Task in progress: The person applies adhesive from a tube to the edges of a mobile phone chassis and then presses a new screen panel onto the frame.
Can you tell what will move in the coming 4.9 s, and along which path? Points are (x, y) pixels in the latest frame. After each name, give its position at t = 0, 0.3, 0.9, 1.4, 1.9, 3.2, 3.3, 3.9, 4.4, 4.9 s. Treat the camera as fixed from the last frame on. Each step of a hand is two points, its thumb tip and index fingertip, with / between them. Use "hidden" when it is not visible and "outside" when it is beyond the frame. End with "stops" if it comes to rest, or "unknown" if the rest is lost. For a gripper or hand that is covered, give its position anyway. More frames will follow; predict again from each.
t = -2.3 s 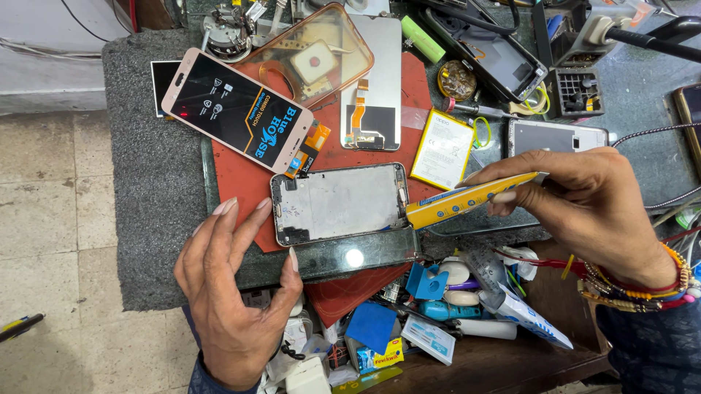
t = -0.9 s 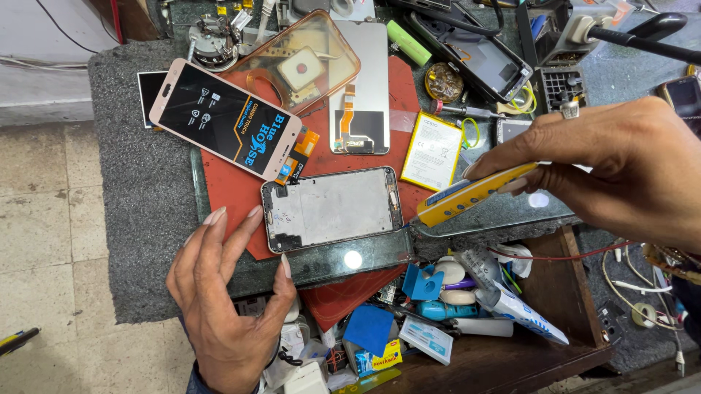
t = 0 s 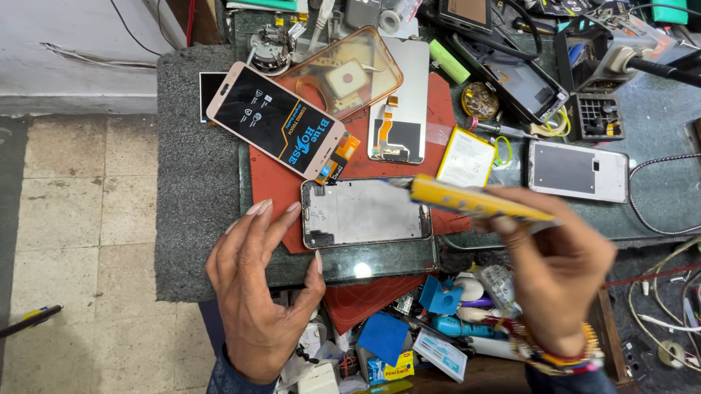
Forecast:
yellow adhesive tube: (471, 201) (428, 207) (418, 205) (414, 209) (413, 212) (428, 213) (429, 213) (437, 213) (444, 212) (452, 214)
left hand: (320, 263)/(267, 210) (320, 264)/(270, 212) (319, 263)/(268, 210) (318, 262)/(270, 212) (323, 266)/(326, 226) (316, 265)/(319, 224) stops
right hand: (501, 215)/(504, 194) (456, 220)/(454, 194) (448, 220)/(442, 194) (441, 222)/(440, 197) (447, 225)/(444, 202) (467, 232)/(465, 203) (470, 232)/(466, 205) (472, 231)/(472, 206) (480, 229)/(481, 204) (484, 227)/(487, 204)

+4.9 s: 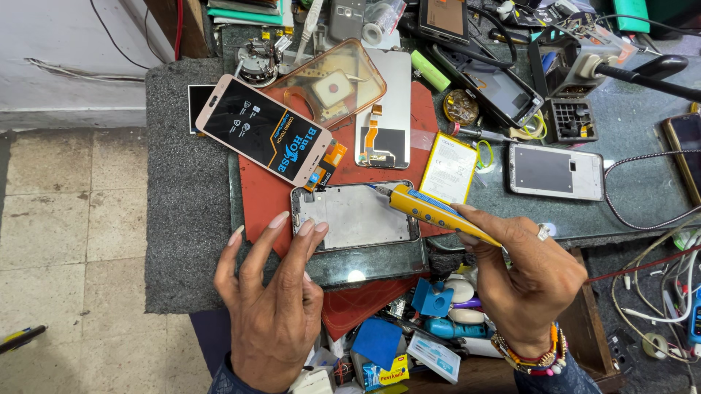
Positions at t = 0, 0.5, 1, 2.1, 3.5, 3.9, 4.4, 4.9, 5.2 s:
yellow adhesive tube: (437, 214) (442, 214) (447, 216) (454, 222) (472, 203) (477, 204) (479, 206) (479, 211) (480, 213)
right hand: (469, 226)/(470, 204) (473, 227)/(476, 207) (481, 228)/(482, 208) (486, 235)/(493, 214) (513, 219)/(505, 187) (515, 219)/(509, 192) (517, 221)/(512, 194) (520, 231)/(512, 201) (520, 233)/(513, 204)

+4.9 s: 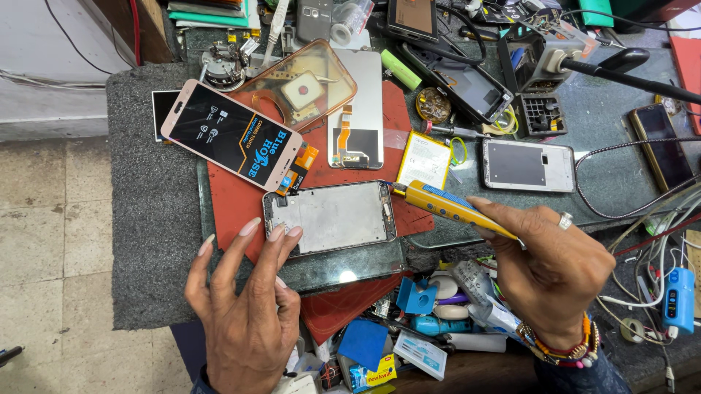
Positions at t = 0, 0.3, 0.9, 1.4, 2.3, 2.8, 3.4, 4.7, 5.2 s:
yellow adhesive tube: (455, 208) (455, 210) (455, 210) (457, 209) (465, 213) (455, 216) (431, 231) (416, 251) (412, 254)
right hand: (495, 226)/(485, 197) (494, 227)/(485, 200) (492, 227)/(487, 200) (493, 226)/(487, 197) (501, 230)/(496, 199) (495, 236)/(487, 203) (480, 262)/(466, 222) (441, 282)/(444, 255) (439, 291)/(441, 259)

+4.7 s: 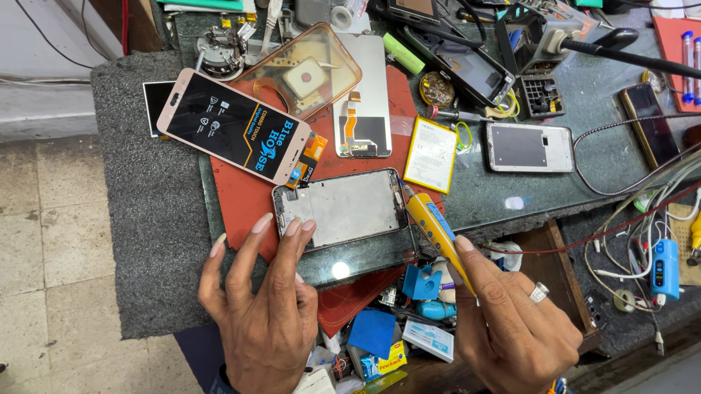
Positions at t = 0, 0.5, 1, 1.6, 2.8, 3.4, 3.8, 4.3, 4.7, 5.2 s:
yellow adhesive tube: (438, 233) (434, 237) (436, 243) (444, 251) (453, 274) (460, 285) (578, 257) (558, 204) (523, 186) (536, 181)
gold-bordered Blue Horse screen panel: (233, 127) (233, 127) (233, 127) (233, 127) (233, 127) (233, 127) (233, 127) (233, 127) (234, 120) (225, 107)
left hand: (295, 270)/(293, 228) (294, 270)/(291, 227) (293, 268)/(291, 224) (298, 259)/(294, 219) (298, 258)/(297, 220) (300, 258)/(301, 221) (288, 274)/(281, 228) (226, 86)/(140, 69) (261, 64)/(190, 85) (237, 54)/(190, 72)
right hand: (463, 262)/(470, 235) (462, 271)/(466, 239) (458, 275)/(471, 247) (469, 285)/(477, 254) (488, 322)/(486, 272) (495, 334)/(498, 288) (606, 280)/(581, 248) (565, 230)/(550, 223) (544, 224)/(527, 196) (551, 221)/(531, 192)

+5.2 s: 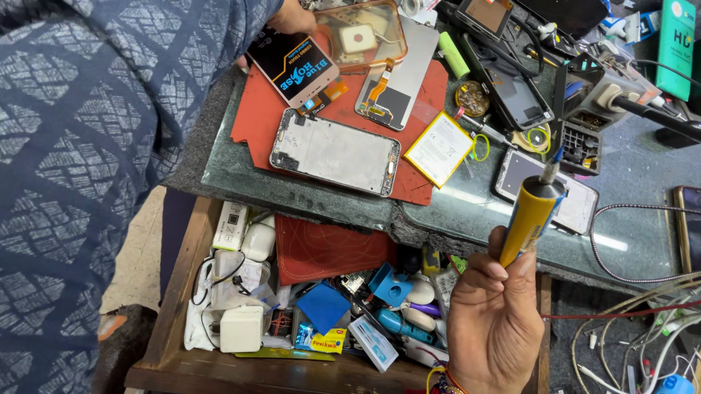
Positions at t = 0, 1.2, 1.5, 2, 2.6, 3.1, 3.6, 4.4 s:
yellow adhesive tube: (530, 217) (454, 218) (410, 186) (353, 147) (344, 144) (341, 149) stops
gold-bordered Blue Horse screen panel: (287, 58) (291, 54) (256, 88) (258, 135) (255, 143) stops
left hand: (314, 18)/(273, 23) (320, 124)/outside (288, 154)/(232, 22) (296, 180)/(234, 59) (294, 186)/(228, 67) (295, 183)/(222, 63) stops
right hand: (529, 262)/(522, 228) (471, 241)/(470, 214) (431, 207)/(440, 186) (384, 169)/(383, 141) (381, 174)/(372, 137) (384, 185)/(370, 139) (384, 178)/(375, 136) (381, 179)/(375, 136)

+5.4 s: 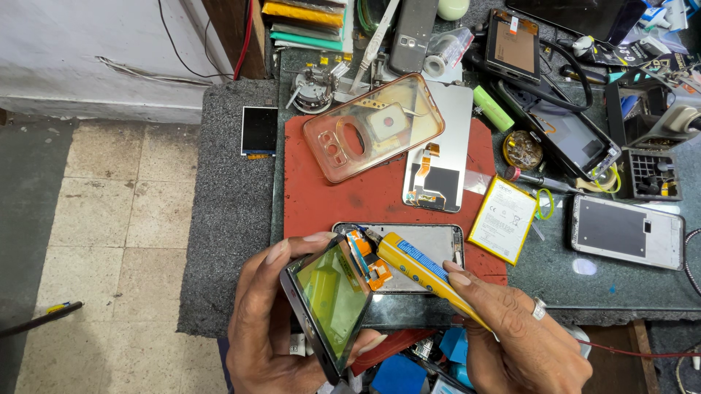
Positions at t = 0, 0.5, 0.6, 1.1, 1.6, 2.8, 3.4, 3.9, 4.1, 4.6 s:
yellow adhesive tube: (426, 274) (422, 273) (424, 274) (431, 276) (435, 278) (451, 280) (460, 282) (451, 280) (456, 282) (580, 331)
right hand: (458, 291)/(459, 268) (460, 291)/(457, 266) (463, 295)/(459, 269) (471, 295)/(465, 274) (476, 295)/(471, 276) (493, 299)/(488, 278) (499, 306)/(498, 282) (497, 305)/(490, 277) (499, 308)/(494, 282) (609, 359)/(618, 327)

